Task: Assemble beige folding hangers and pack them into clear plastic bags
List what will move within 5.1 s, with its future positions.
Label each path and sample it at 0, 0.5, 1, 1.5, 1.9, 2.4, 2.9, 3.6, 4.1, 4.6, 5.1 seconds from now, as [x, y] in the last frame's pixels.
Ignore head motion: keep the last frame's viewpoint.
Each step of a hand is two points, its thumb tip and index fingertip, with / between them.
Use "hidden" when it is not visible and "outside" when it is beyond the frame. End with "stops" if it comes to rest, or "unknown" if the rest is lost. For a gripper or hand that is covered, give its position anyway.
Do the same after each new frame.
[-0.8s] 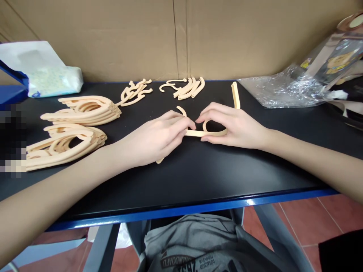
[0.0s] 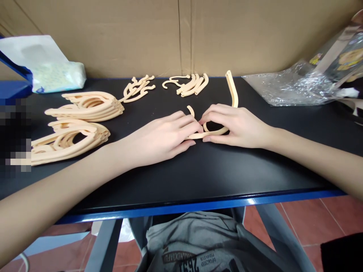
beige folding hanger: [217, 132] [219, 131] [219, 132] [219, 133] [219, 133] [220, 133] [220, 134] [220, 134] [218, 132] [217, 137] [221, 140]
left hand: [193, 141]/[198, 136] [194, 140]/[199, 130] [194, 140]/[198, 130] [194, 140]/[196, 131] [194, 140]/[195, 131] [194, 141]/[196, 131] [192, 137]/[195, 130] [192, 135]/[194, 130] [189, 139]/[191, 138] [193, 144]/[192, 142] [193, 141]/[190, 139]
right hand: [205, 139]/[203, 129] [204, 140]/[201, 126] [205, 140]/[201, 129] [205, 141]/[202, 129] [205, 140]/[202, 129] [205, 140]/[202, 129] [206, 140]/[202, 129] [206, 143]/[200, 130] [203, 142]/[199, 126] [207, 126]/[203, 120] [219, 116]/[206, 109]

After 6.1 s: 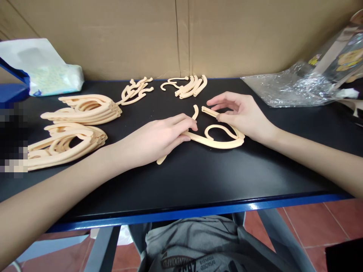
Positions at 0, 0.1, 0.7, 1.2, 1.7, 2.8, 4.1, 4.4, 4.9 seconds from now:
beige folding hanger: [224, 144] [224, 141] [225, 137] [230, 137] [197, 160] [194, 130] [181, 128] [177, 121] [183, 123]
left hand: [191, 137]/[194, 133] [189, 136]/[193, 132] [174, 130]/[195, 102] [194, 147]/[206, 137] [171, 120]/[182, 124] [183, 128]/[188, 112] [181, 116]/[183, 118] [173, 109]/[179, 106] [179, 112]/[181, 105]
right hand: [216, 119]/[208, 106] [217, 115]/[212, 101] [218, 110]/[221, 92] [223, 103]/[222, 90] [220, 100]/[221, 90] [208, 129]/[209, 125] [207, 137]/[195, 139] [197, 185]/[177, 164] [186, 190]/[163, 152]

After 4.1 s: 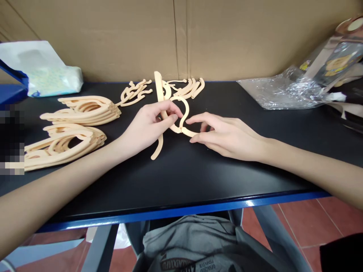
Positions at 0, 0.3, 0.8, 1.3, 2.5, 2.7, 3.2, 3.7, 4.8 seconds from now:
beige folding hanger: [179, 128] [176, 122] [181, 124] [184, 127] [168, 127] [177, 121] [167, 112] [172, 110] [162, 115]
beige notched hanger arm: [161, 142] [161, 142] [159, 152] [151, 163] [203, 147] [202, 144] [215, 113] [216, 103] [203, 122]
left hand: [179, 117]/[181, 119] [171, 111]/[177, 107] [177, 113]/[179, 107] [184, 116]/[187, 109] [162, 116]/[170, 113] [188, 128]/[188, 120] [195, 144]/[195, 138] [183, 128]/[188, 125] [190, 130]/[189, 129]
right hand: [204, 137]/[192, 140] [195, 184]/[175, 164] [183, 189]/[161, 152] [181, 185]/[163, 152] [207, 136]/[207, 135] [205, 133]/[208, 133] [217, 96]/[221, 106] [215, 104]/[209, 118] [203, 120]/[198, 128]

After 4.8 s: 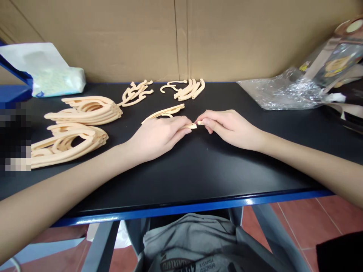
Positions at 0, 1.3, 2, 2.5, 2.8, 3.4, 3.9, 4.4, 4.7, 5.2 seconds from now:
beige folding hanger: [162, 115] [158, 116] [157, 115] [157, 114] [156, 113] [156, 113] [159, 111] [157, 112] [156, 111] [152, 112]
beige notched hanger arm: [202, 122] [209, 126] [208, 124] [208, 120] [207, 119] [210, 122] [211, 120] [211, 125] stops
left hand: [189, 129]/[188, 129] [193, 135]/[188, 136] [191, 132]/[190, 132] [191, 132]/[193, 127] [191, 130]/[193, 126] [190, 130]/[198, 121] [191, 127]/[197, 121] [199, 129]/[197, 127] [195, 127]/[198, 126] [196, 127]/[196, 128]
right hand: [202, 120]/[198, 127] [197, 140]/[199, 130] [197, 136]/[197, 128] [199, 129]/[199, 123] [201, 127]/[200, 122] [200, 132]/[203, 127] [198, 131]/[209, 126] [199, 136]/[206, 130] [199, 133]/[207, 129] [198, 132]/[209, 130]

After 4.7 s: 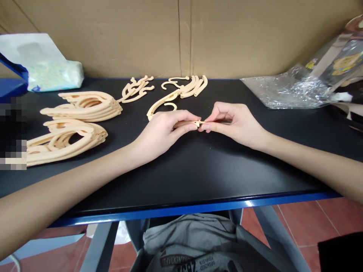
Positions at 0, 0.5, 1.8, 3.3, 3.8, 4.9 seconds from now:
beige folding hanger: [158, 108] [153, 109] [158, 110] [172, 120] [187, 145] [208, 132]
beige notched hanger arm: [214, 122] [216, 122] [214, 125] [228, 112] [217, 116] hidden
left hand: [198, 125]/[201, 124] [199, 126]/[200, 126] [202, 130]/[204, 130] [195, 133]/[201, 123] [181, 119]/[195, 115] [195, 146]/[196, 125]
right hand: [204, 132]/[211, 128] [203, 130]/[213, 129] [202, 132]/[211, 131] [218, 126]/[221, 120] [224, 111]/[220, 123] [220, 109]/[224, 106]

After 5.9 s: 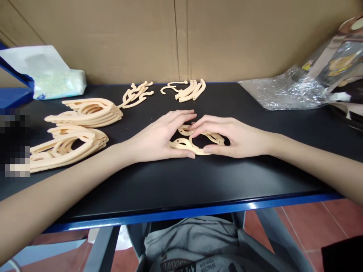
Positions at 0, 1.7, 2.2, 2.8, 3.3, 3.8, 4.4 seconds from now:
beige folding hanger: [197, 147] hidden [39, 94] stops
beige hanger hook: hidden [164, 80] [164, 80] [167, 81] [163, 94] [163, 94] [179, 110]
beige notched hanger arm: hidden hidden hidden hidden [161, 122] [170, 123] [180, 140]
beige notched hanger arm: hidden hidden hidden hidden [139, 83] [149, 96] [157, 107]
beige notched hanger arm: hidden hidden hidden [125, 97] [127, 85] [130, 92] [130, 92]
right hand: [203, 153]/[192, 142] [204, 128]/[200, 130] [204, 129]/[201, 132] [204, 130]/[202, 134] [204, 130]/[202, 135] [204, 130]/[202, 134] [203, 113]/[197, 104]

